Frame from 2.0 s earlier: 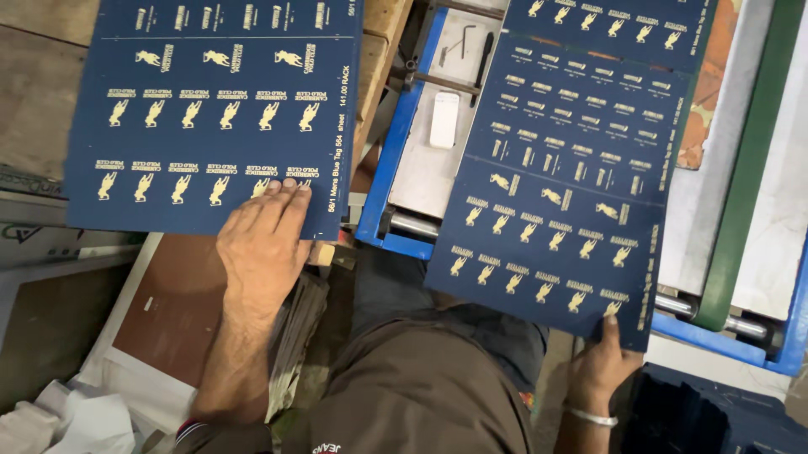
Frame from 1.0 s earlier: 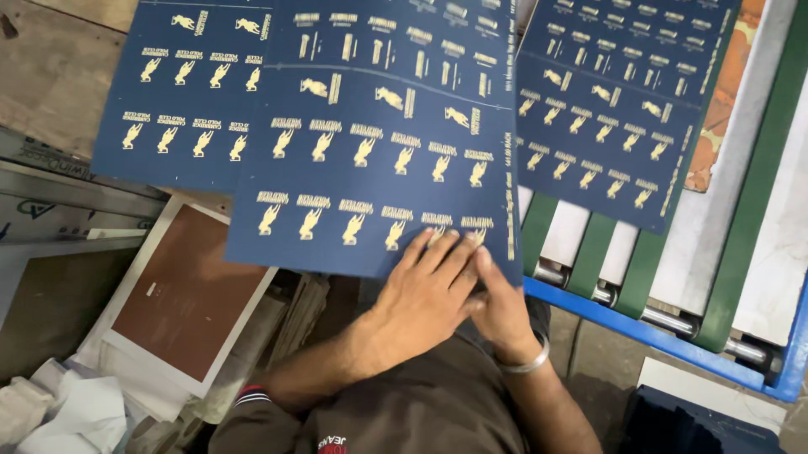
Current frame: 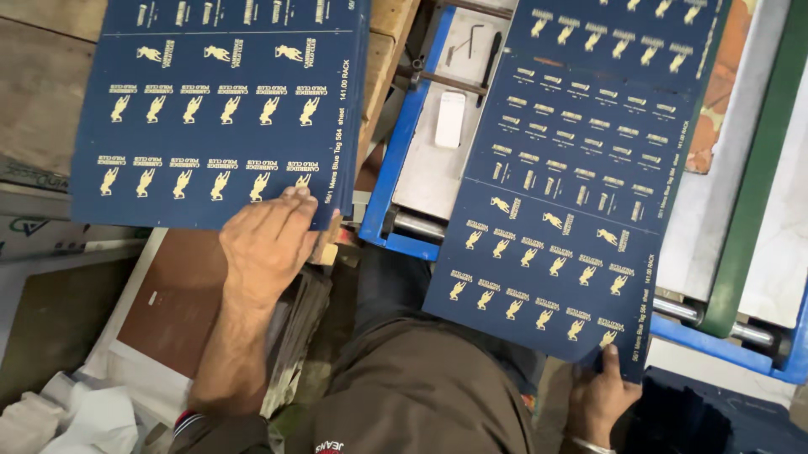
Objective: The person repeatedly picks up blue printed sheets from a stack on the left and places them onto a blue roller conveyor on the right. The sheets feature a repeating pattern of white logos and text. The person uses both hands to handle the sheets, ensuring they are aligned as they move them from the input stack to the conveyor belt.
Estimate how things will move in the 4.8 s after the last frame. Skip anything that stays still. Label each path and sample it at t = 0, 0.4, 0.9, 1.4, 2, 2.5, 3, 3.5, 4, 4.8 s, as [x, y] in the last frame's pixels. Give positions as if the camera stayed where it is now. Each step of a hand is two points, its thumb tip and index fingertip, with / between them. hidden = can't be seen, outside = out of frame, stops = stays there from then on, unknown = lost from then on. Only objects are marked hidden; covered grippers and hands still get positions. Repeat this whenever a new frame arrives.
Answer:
blue printed sheet: [562, 214] [589, 164] [617, 105] [617, 105] [617, 105] [617, 105] hidden hidden hidden hidden
blue printed sheet: [215, 107] [222, 103] [205, 105] [413, 142] [575, 195] [576, 181] [632, 110] stops
blue printed sheet: hidden hidden [319, 176] [319, 176] [220, 101] [221, 102] [231, 105] [420, 136] [593, 178] [567, 152]
blue printed sheet: hidden hidden hidden hidden hidden hidden hidden [192, 92] [224, 95] [197, 106]
left hand: [319, 212]/[309, 193] [315, 222]/[310, 179] [266, 206]/[270, 170] [434, 302]/[428, 234] [319, 226]/[316, 181] [316, 231]/[315, 184] [268, 219]/[273, 177] [410, 281]/[398, 215] [306, 210]/[301, 168] [303, 223]/[294, 183]
right hand: [610, 345]/[621, 331] [634, 288]/[643, 278] [550, 268]/[538, 256] [527, 254]/[527, 235] [630, 321]/[642, 311] [629, 302]/[639, 291] [541, 262]/[530, 251] [542, 252]/[548, 229] [651, 295]/[666, 284] [619, 269]/[625, 263]

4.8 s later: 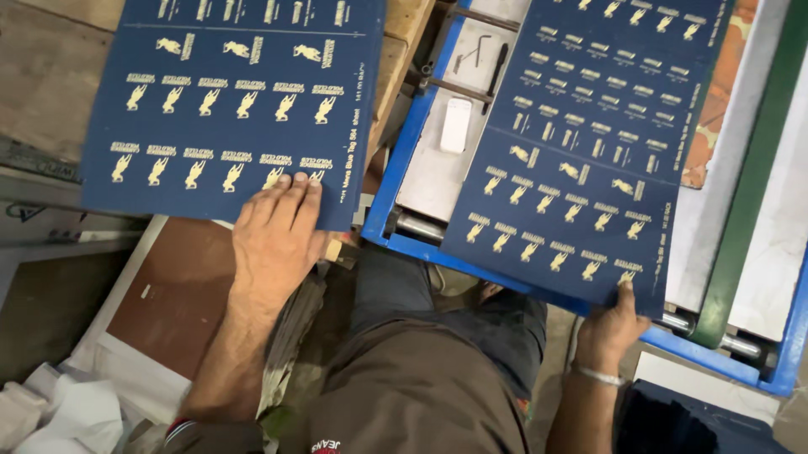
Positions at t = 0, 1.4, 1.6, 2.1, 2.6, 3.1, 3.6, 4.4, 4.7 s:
blue printed sheet: [578, 164] [614, 20] [614, 20] [614, 20] hidden hidden hidden hidden hidden
blue printed sheet: [234, 101] [588, 201] [575, 199] [572, 172] [589, 87] [589, 87] [589, 87] [589, 87] hidden
blue printed sheet: hidden [245, 101] [242, 101] [256, 109] [251, 106] [349, 120] [565, 148] [636, 139] [690, 87]
blue printed sheet: hidden hidden hidden hidden hidden [179, 104] [248, 95] [276, 83] [276, 82]
left hand: [321, 220]/[316, 181] [348, 183]/[324, 136] [336, 183]/[311, 148] [344, 215]/[349, 190] [337, 230]/[341, 202] [465, 294]/[466, 243] [345, 215]/[332, 168] [344, 221]/[344, 186] [305, 219]/[313, 181]
right hand: [626, 282]/[632, 276] [678, 330]/[675, 319] [643, 339]/[654, 333] [628, 302]/[639, 297] [560, 272]/[550, 261] [484, 261]/[472, 237] [654, 293]/[665, 286] [648, 280]/[653, 273] [611, 262]/[603, 259]

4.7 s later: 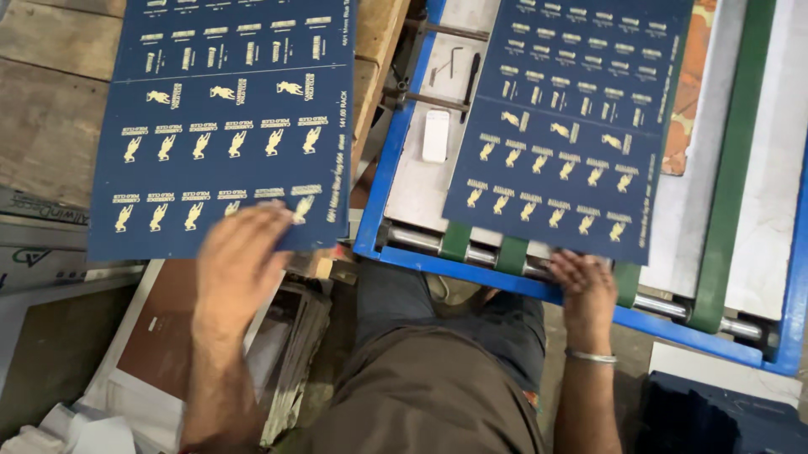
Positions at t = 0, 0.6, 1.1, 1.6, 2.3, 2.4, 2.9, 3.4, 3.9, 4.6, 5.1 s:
blue printed sheet: [227, 120] [432, 137] [541, 190] [545, 185] [597, 89] [597, 89] [597, 89] [597, 89] [597, 89] hidden hidden
blue printed sheet: hidden [207, 119] [224, 125] [228, 121] [230, 111] [248, 117] [454, 148] [546, 191] [548, 177] [564, 101] [564, 101]
blue printed sheet: hidden hidden hidden hidden hidden [121, 175] [121, 175] [223, 120] [227, 117] [319, 130] [524, 137]
blue printed sheet: hidden hidden hidden hidden hidden hidden hidden hidden hidden [146, 122] [221, 114]
left hand: [275, 247]/[279, 209] [411, 290]/[393, 232] [313, 237]/[313, 197] [306, 237]/[309, 205] [277, 222]/[284, 189] [308, 239]/[312, 199] [363, 253]/[332, 195] [311, 234]/[305, 194] [311, 239]/[308, 197] [413, 280]/[421, 240] [330, 227]/[305, 175]
right hand: [590, 257]/[583, 255] [536, 247]/[544, 228] [593, 308]/[609, 305] [590, 309]/[604, 300] [539, 261]/[528, 251] [513, 256]/[499, 240] [567, 247]/[574, 229] [611, 314]/[619, 302] [611, 283]/[620, 272] [462, 279]/[451, 245] [612, 255]/[631, 243]

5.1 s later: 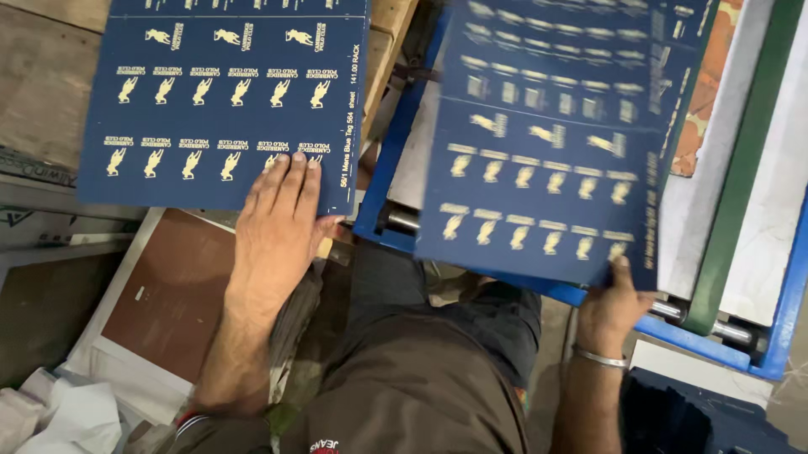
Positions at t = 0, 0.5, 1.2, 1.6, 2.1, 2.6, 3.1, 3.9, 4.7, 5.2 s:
blue printed sheet: [545, 136] [547, 215] [577, 145] [611, 4] [611, 4] [611, 4] [611, 4] hidden hidden hidden
blue printed sheet: [227, 95] [227, 99] [230, 96] [315, 117] [547, 142] [563, 197] [562, 178] [734, 22] stops
blue printed sheet: hidden hidden hidden [124, 108] [124, 108] [218, 92] [220, 100] [382, 110] [566, 49] [597, 19]
left hand: [337, 219]/[313, 163] [319, 228]/[317, 183] [312, 239]/[315, 194] [409, 260]/[419, 225] [359, 240]/[364, 184] [339, 214]/[347, 174] [315, 217]/[324, 192] [455, 278]/[454, 231] [493, 214]/[504, 172] [538, 95]/[542, 74]
right hand: [621, 259]/[641, 249] [597, 337]/[609, 325] [577, 265]/[570, 262] [478, 272]/[465, 239] [629, 270]/[646, 261] [625, 317]/[633, 304] [619, 301]/[629, 289] [475, 263]/[468, 228] [576, 170]/[554, 170] [635, 153]/[601, 152]

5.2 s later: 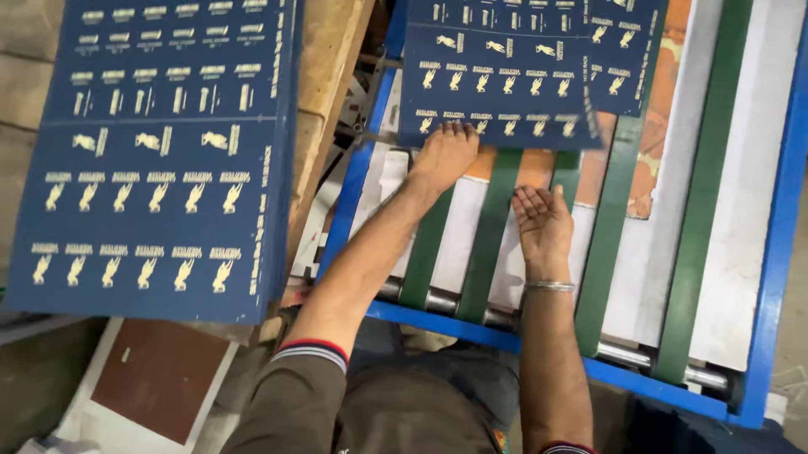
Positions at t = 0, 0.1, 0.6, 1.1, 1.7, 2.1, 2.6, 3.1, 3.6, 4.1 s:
blue printed sheet: [499, 69] [510, 70] [543, 169] [534, 104] [509, 61] [509, 61] [509, 61] hidden hidden hidden
blue printed sheet: [151, 151] [151, 151] [151, 151] [164, 163] [261, 175] [488, 159] [508, 178] [494, 117] stops
blue printed sheet: hidden hidden hidden hidden [38, 207] [130, 185] [133, 180] [112, 187] [278, 188] [518, 202]
blue printed sheet: hidden hidden hidden hidden hidden hidden hidden hidden [67, 226] [142, 197]
left hand: [465, 138]/[466, 118] [474, 158]/[473, 136] [388, 389]/[374, 332] [226, 323]/[226, 271] [363, 323]/[361, 282] [253, 310]/[232, 261] [240, 317]/[240, 275] [179, 307]/[183, 263] [337, 345]/[316, 288] [252, 281]/[232, 241]
right hand: [563, 186]/[535, 185] [573, 173]/[546, 169] [583, 286]/[602, 290] [579, 191]/[580, 189] [387, 293]/[385, 262] [568, 261]/[581, 245] [568, 282]/[584, 274] [514, 257]/[504, 248] [447, 260]/[448, 232] [605, 300]/[619, 292]

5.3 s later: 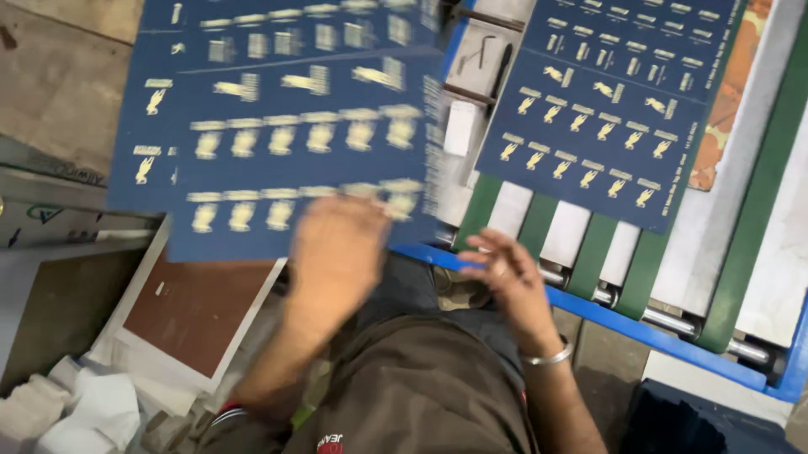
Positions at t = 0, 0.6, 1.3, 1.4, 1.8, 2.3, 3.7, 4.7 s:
blue printed sheet: [309, 113] [577, 163] [582, 187] [586, 172] [621, 109] [621, 109] [621, 109] hidden
blue printed sheet: [145, 120] [145, 120] [237, 101] [239, 103] [253, 101] [371, 124] [580, 156] [676, 83]
blue printed sheet: hidden hidden hidden hidden hidden [183, 108] [240, 103] [486, 129]
left hand: [371, 238]/[375, 219] [361, 220]/[375, 195] [335, 220]/[328, 186] [330, 220]/[334, 193] [301, 241]/[311, 195] [454, 278]/[460, 230] [326, 244]/[334, 192] [484, 349]/[482, 259]
right hand: [497, 266]/[490, 238] [659, 280]/[673, 267] [614, 316]/[624, 303] [623, 298]/[634, 288] [598, 263]/[593, 260] [480, 254]/[467, 228] [632, 268]/[636, 260] [592, 241]/[590, 226]

